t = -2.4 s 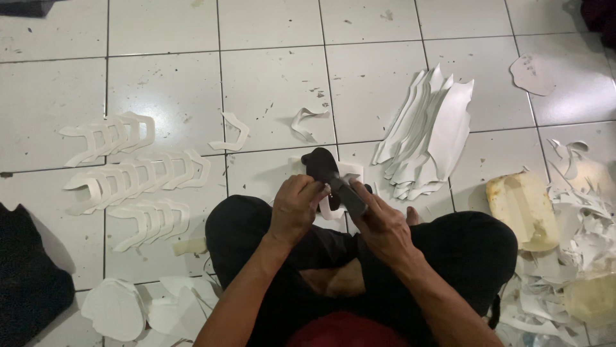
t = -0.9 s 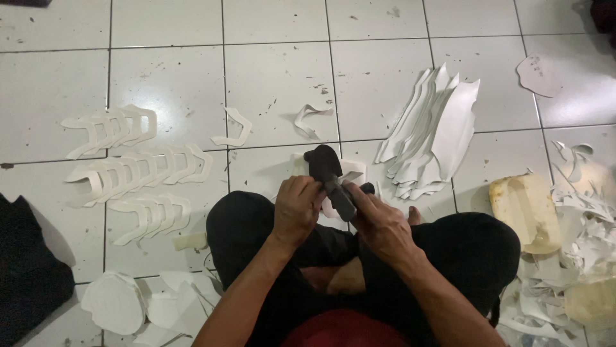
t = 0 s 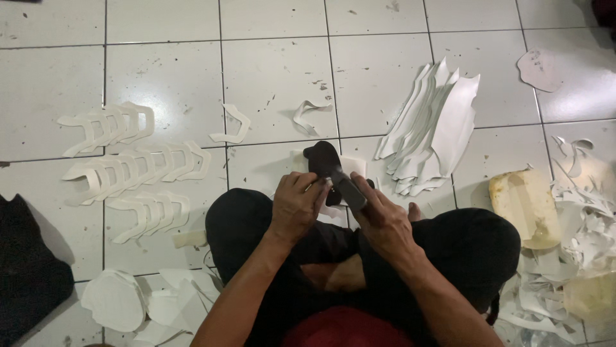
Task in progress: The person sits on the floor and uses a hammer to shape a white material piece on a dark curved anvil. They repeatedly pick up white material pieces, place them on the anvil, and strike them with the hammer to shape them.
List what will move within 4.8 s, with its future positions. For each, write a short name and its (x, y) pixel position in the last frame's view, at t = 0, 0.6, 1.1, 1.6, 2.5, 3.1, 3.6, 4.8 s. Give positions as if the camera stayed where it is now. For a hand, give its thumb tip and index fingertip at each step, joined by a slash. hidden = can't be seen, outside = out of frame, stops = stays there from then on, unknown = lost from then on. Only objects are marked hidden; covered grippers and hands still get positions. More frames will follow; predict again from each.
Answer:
dark metal hammer: (351, 195) (352, 194) (345, 198) (350, 195) (359, 190) (362, 189) (359, 185) (351, 188)
right hand: (356, 210)/(354, 174) (355, 208)/(352, 176) (351, 209)/(344, 178) (354, 210)/(350, 174) (358, 202)/(358, 167) (357, 196)/(358, 164) (358, 194)/(357, 162) (352, 201)/(347, 169)

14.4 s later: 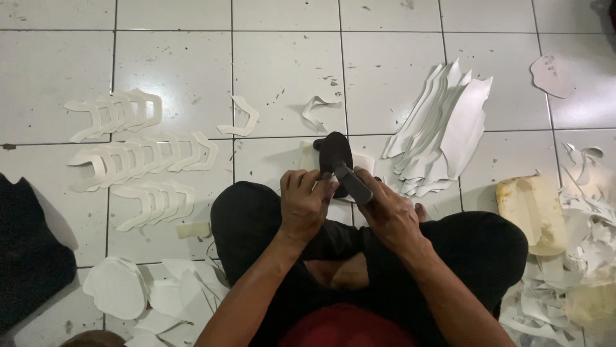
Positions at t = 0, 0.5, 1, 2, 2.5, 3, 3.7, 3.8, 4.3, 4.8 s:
dark metal hammer: (356, 186) (364, 188) (359, 184) (362, 178) (354, 185) (360, 184) (368, 181) (362, 179) (355, 182) (360, 180)
white V-shaped material strip: (330, 176) (337, 174) (336, 173) (338, 170) (333, 172) (337, 175) (341, 167) (341, 166) (350, 161) (351, 161)
left hand: (336, 183)/(329, 178) (337, 179)/(333, 180) (335, 176)/(330, 178) (341, 179)/(335, 175) (338, 178)/(332, 178) (340, 182)/(335, 177) (341, 170)/(337, 171) (341, 171)/(337, 170) (339, 176)/(330, 178) (338, 180)/(330, 182)
right hand: (358, 203)/(356, 169) (365, 199)/(363, 167) (363, 197)/(359, 167) (362, 192)/(361, 158) (361, 197)/(354, 168) (362, 198)/(358, 163) (366, 194)/(368, 159) (367, 193)/(364, 162) (360, 199)/(357, 165) (358, 194)/(358, 160)

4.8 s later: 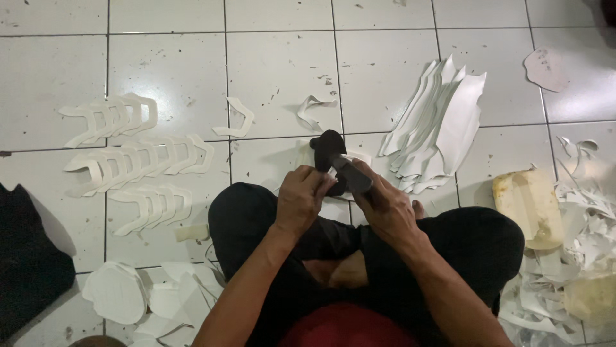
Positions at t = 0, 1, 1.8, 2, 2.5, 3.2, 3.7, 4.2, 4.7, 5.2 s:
dark metal hammer: (356, 178) (350, 187) (355, 182) (351, 196) (347, 196) (407, 174) (388, 190) (375, 195) stops
white V-shaped material strip: (346, 160) (350, 159) (352, 155) (351, 155) (346, 155) (336, 166) (354, 177) (372, 205) (344, 233) (336, 231)
left hand: (335, 180)/(326, 181) (329, 183)/(322, 182) (333, 180)/(325, 182) (330, 179)/(323, 184) (326, 180)/(319, 188) (338, 182)/(330, 180) (362, 212)/(354, 215) (372, 247)/(371, 248) (353, 259)/(344, 242) (343, 242)/(345, 235)
right hand: (354, 193)/(354, 159) (352, 202)/(349, 172) (355, 196)/(354, 163) (355, 208)/(349, 177) (352, 203)/(347, 173) (395, 183)/(399, 181) (381, 180)/(381, 185) (416, 220)/(390, 213) (366, 247)/(378, 260) (371, 235)/(370, 247)

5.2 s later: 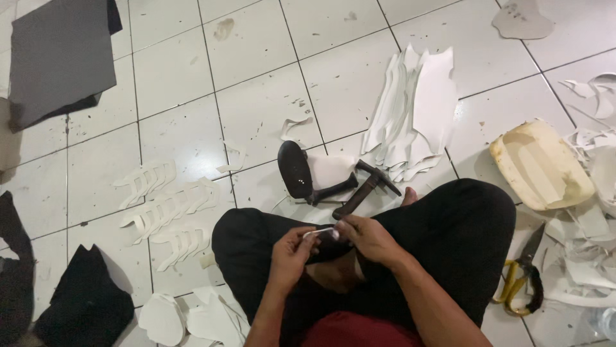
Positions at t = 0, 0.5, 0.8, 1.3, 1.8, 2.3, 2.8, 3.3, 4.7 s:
white V-shaped material strip: (325, 232) (270, 122) (286, 128) stops
small bunch of white V-shaped strips: (160, 176) (160, 176) (160, 176) (160, 176) (160, 176) (160, 176) (160, 176) (160, 170) (235, 154)
left hand: (312, 236)/(316, 230) (248, 130)/(248, 124) (267, 189)/(256, 182) (254, 180)/(242, 171) (262, 172)/(247, 163) (253, 171)/(255, 165) (237, 154)/(230, 151) (180, 176)/(165, 178) (257, 172)/(244, 165)
right hand: (337, 224)/(342, 236) (335, 220)/(340, 229) (333, 221)/(334, 224) (330, 221)/(332, 227) (325, 220)/(325, 223) (322, 217)/(324, 223) (324, 216)/(324, 224) (327, 218)/(324, 227) (319, 215)/(320, 226)

